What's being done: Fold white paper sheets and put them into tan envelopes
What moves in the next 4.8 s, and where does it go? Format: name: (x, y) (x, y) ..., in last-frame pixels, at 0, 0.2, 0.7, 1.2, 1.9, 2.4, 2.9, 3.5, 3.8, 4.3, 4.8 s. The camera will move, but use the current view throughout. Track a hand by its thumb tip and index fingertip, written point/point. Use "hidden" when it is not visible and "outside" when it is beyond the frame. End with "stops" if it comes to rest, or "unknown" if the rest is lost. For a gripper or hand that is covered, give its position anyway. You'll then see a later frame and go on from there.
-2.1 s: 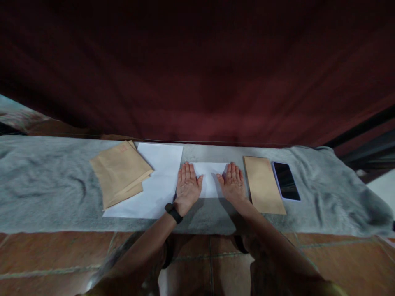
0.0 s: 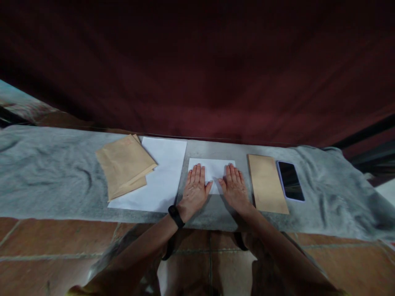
left hand: (210, 183)/(203, 168) (208, 181)/(200, 167) (206, 180)/(198, 166) (210, 188)/(213, 173) (213, 188)/(214, 174) (213, 188)/(213, 175) (212, 188)/(210, 174) (208, 185)/(204, 170) (206, 179)/(201, 165) (213, 178)/(216, 165) (210, 173)/(209, 162)
right hand: (221, 181)/(227, 168) (222, 180)/(230, 167) (225, 178)/(235, 165) (212, 186)/(214, 171) (214, 184)/(217, 171) (215, 183)/(219, 171) (218, 184)/(222, 172) (222, 183)/(227, 171) (227, 177)/(233, 166) (213, 173)/(213, 163) (215, 172)/(218, 162)

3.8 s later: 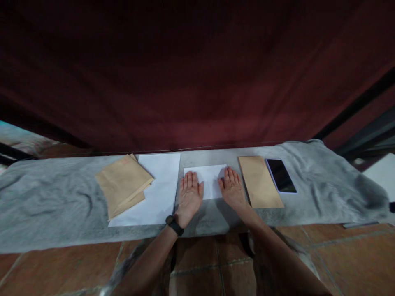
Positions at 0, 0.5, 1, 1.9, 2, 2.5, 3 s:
left hand: (201, 186)/(196, 174) (208, 184)/(209, 171) (204, 180)/(203, 169) (200, 181)/(193, 171) (199, 181)/(192, 171) (209, 191)/(209, 177) (206, 189)/(205, 177)
right hand: (221, 181)/(225, 170) (207, 179)/(206, 170) (209, 178)/(211, 169) (218, 178)/(224, 167) (219, 178)/(225, 167) (207, 183)/(207, 172) (209, 186)/(209, 175)

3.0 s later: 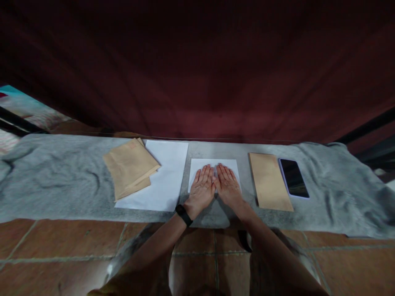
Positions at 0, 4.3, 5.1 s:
left hand: (213, 182)/(212, 169) (215, 178)/(214, 165) (207, 174)/(202, 162)

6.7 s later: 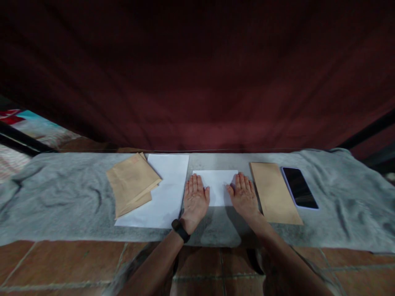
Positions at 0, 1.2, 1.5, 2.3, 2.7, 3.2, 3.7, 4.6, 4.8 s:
folded white paper sheet: (217, 187) (216, 187) (216, 188) (216, 188) (215, 191) (215, 168) (214, 188) stops
left hand: (206, 189)/(200, 177) (210, 185)/(202, 174) (208, 186)/(202, 174) (206, 177)/(209, 171) (207, 177)/(208, 176) (206, 189)/(212, 189) (206, 206)/(211, 206) (213, 188)/(212, 176) (212, 188)/(209, 175)
right hand: (229, 187)/(236, 174) (229, 188)/(237, 175) (233, 187)/(238, 176) (230, 181)/(227, 170) (231, 181)/(228, 169) (242, 181)/(236, 178) (235, 199)/(230, 201) (217, 186)/(218, 175) (219, 186)/(222, 175)

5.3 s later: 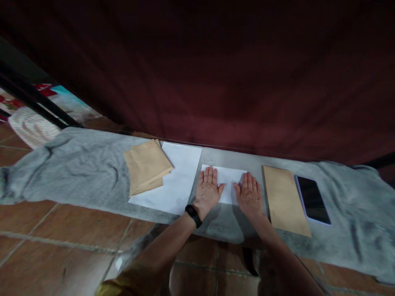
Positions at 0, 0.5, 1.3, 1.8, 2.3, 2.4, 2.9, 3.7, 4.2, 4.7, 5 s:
left hand: (223, 184)/(215, 170) (221, 185)/(223, 173) (218, 181)/(213, 168) (216, 185)/(209, 171) (224, 195)/(223, 179) (224, 194)/(224, 180) (218, 191)/(214, 175) (217, 191)/(213, 176) (227, 199)/(229, 186) (226, 190)/(228, 177) (222, 183)/(223, 170)
right hand: (237, 186)/(246, 174) (225, 186)/(225, 175) (232, 184)/(239, 173) (237, 189)/(247, 176) (233, 190)/(237, 177) (229, 192)/(231, 179) (233, 194)/(239, 180) (239, 194)/(247, 181) (228, 193)/(229, 181) (229, 186)/(230, 175) (231, 183)/(234, 172)

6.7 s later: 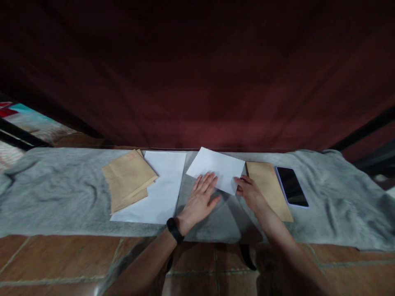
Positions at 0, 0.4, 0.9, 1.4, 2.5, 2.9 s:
folded white paper sheet: (216, 170) (212, 180) (213, 186) (213, 193) (211, 184) (211, 180)
left hand: (218, 197)/(218, 179) (198, 195)/(212, 183) (205, 201)/(213, 195) (197, 206)/(207, 200) (200, 187)/(201, 189) (198, 182)/(194, 173)
right hand: (235, 178)/(232, 177) (228, 186)/(223, 187) (230, 193)/(226, 187) (236, 198)/(220, 197) (225, 188)/(226, 191) (225, 183)/(227, 185)

